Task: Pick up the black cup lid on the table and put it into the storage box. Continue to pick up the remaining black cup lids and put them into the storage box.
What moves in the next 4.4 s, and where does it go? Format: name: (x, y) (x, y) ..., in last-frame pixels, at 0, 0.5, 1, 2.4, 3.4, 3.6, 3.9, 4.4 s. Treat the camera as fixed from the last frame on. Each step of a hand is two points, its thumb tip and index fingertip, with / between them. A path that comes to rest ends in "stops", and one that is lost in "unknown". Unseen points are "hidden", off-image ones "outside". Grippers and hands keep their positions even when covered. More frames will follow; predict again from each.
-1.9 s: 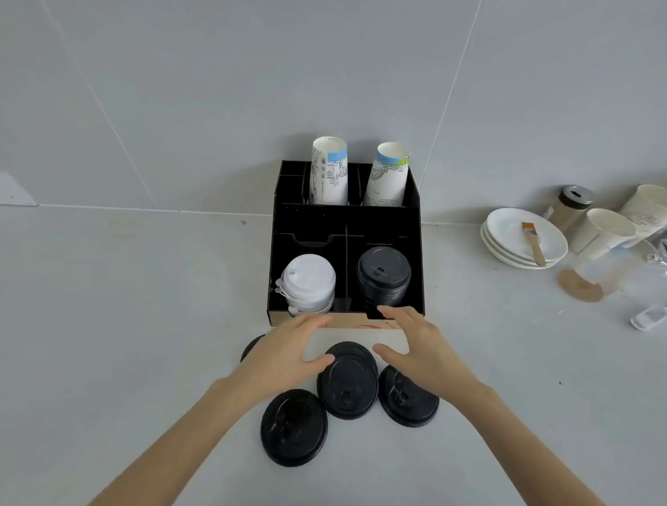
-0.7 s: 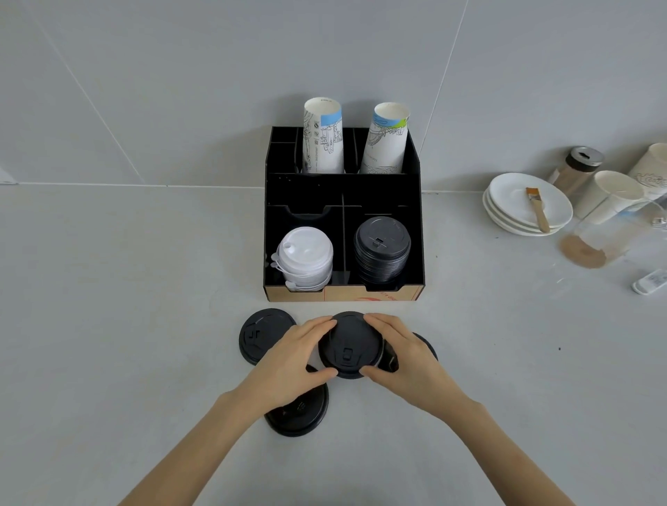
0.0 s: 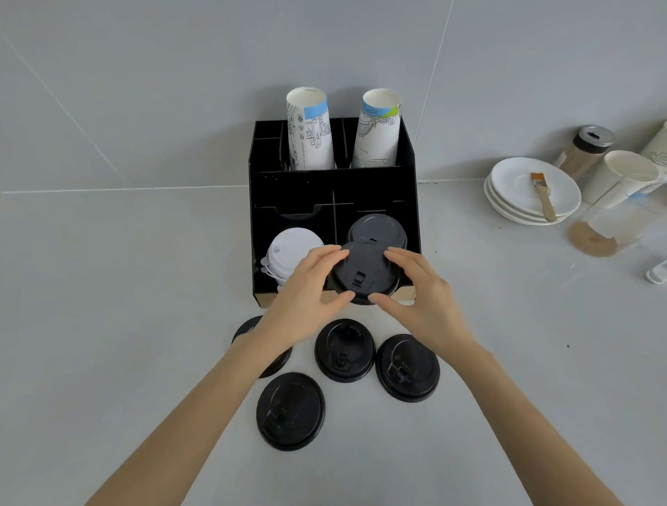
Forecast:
black cup lid: (365, 271) (379, 231) (379, 236) (378, 236) hidden hidden hidden hidden
black cup lid: (345, 349) (345, 349) (345, 349) (345, 349) (375, 242) (379, 235) stops
left hand: (355, 286)/(350, 241) (371, 246)/(364, 208) (371, 248)/(365, 214) (336, 364)/(332, 318) (364, 255)/(356, 217) (367, 247)/(358, 212) stops
right hand: (372, 291)/(384, 248) (381, 251)/(399, 216) (380, 255)/(398, 220) (353, 366)/(357, 321) (387, 263)/(395, 222) (389, 253)/(395, 215) (388, 251)/(394, 215) (386, 255)/(395, 221)

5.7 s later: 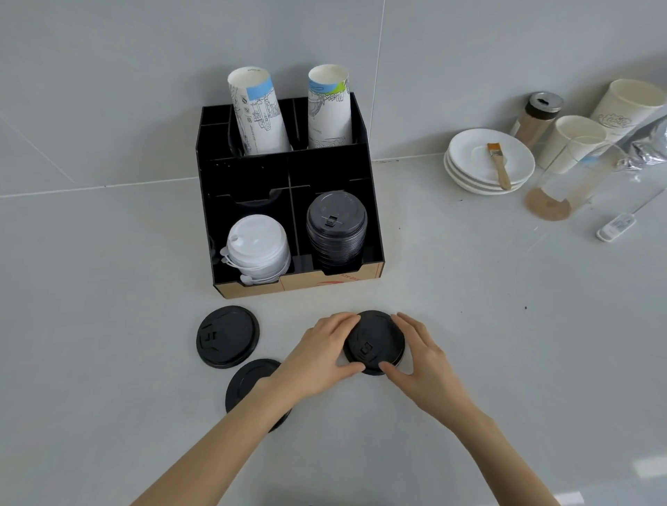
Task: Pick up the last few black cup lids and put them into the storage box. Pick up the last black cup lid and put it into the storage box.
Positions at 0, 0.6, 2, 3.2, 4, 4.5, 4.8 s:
black cup lid: (374, 342) (365, 332) (336, 211) (331, 216) stops
black cup lid: (255, 391) (255, 391) (255, 391) (255, 391) (259, 397) (281, 349) (302, 298)
left hand: (367, 359)/(363, 308) (357, 347)/(352, 300) (328, 228)/(315, 191) (234, 352)/(226, 310) (249, 417)/(241, 365) (274, 367)/(259, 319) (292, 316)/(277, 271)
right hand: (380, 359)/(389, 310) (370, 354)/(374, 307) (347, 227)/(345, 193) (277, 353)/(270, 306) (274, 407)/(264, 360) (299, 362)/(292, 321) (317, 318)/(314, 278)

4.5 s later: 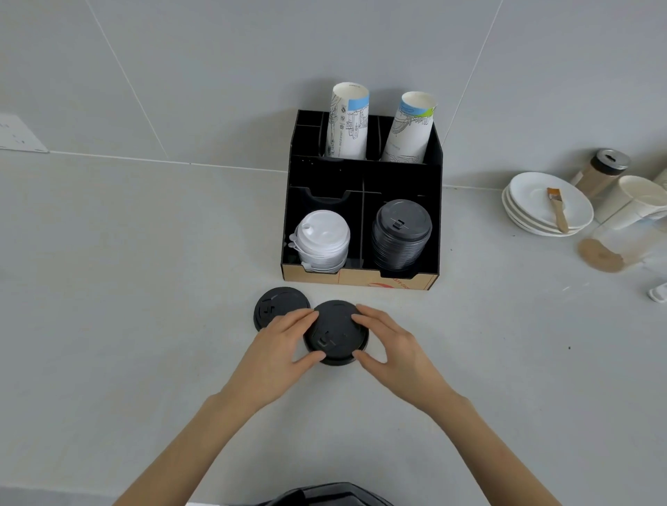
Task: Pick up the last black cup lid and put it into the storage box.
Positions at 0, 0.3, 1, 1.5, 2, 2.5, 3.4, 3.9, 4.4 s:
black cup lid: (337, 332) (366, 288) (405, 217) stops
black cup lid: (281, 311) (281, 311) (281, 311) (281, 311) (281, 311) (281, 311) (280, 313) (291, 311) (337, 267)
left hand: (333, 344)/(323, 300) (358, 302)/(349, 260) (399, 229)/(388, 194) (400, 227)/(387, 197) (395, 234)/(386, 200) (323, 252)/(317, 219) (278, 328)/(263, 292) (282, 324)/(272, 287) (334, 278)/(321, 239)
right hand: (354, 346)/(352, 308) (379, 308)/(381, 272) (422, 234)/(423, 203) (416, 233)/(417, 205) (412, 233)/(416, 203) (352, 250)/(351, 213) (291, 327)/(290, 288) (298, 321)/(300, 284) (345, 282)/(347, 241)

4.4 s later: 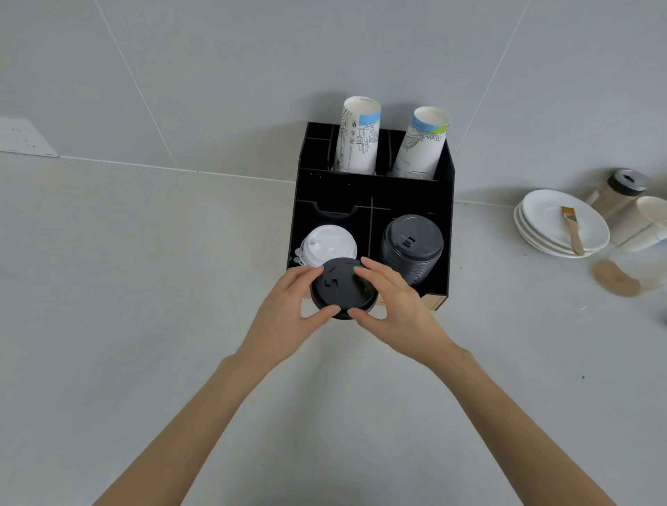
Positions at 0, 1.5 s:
black cup lid: (344, 288) (415, 236)
left hand: (340, 301)/(328, 259) (413, 254)/(396, 220)
right hand: (352, 305)/(355, 262) (427, 256)/(413, 220)

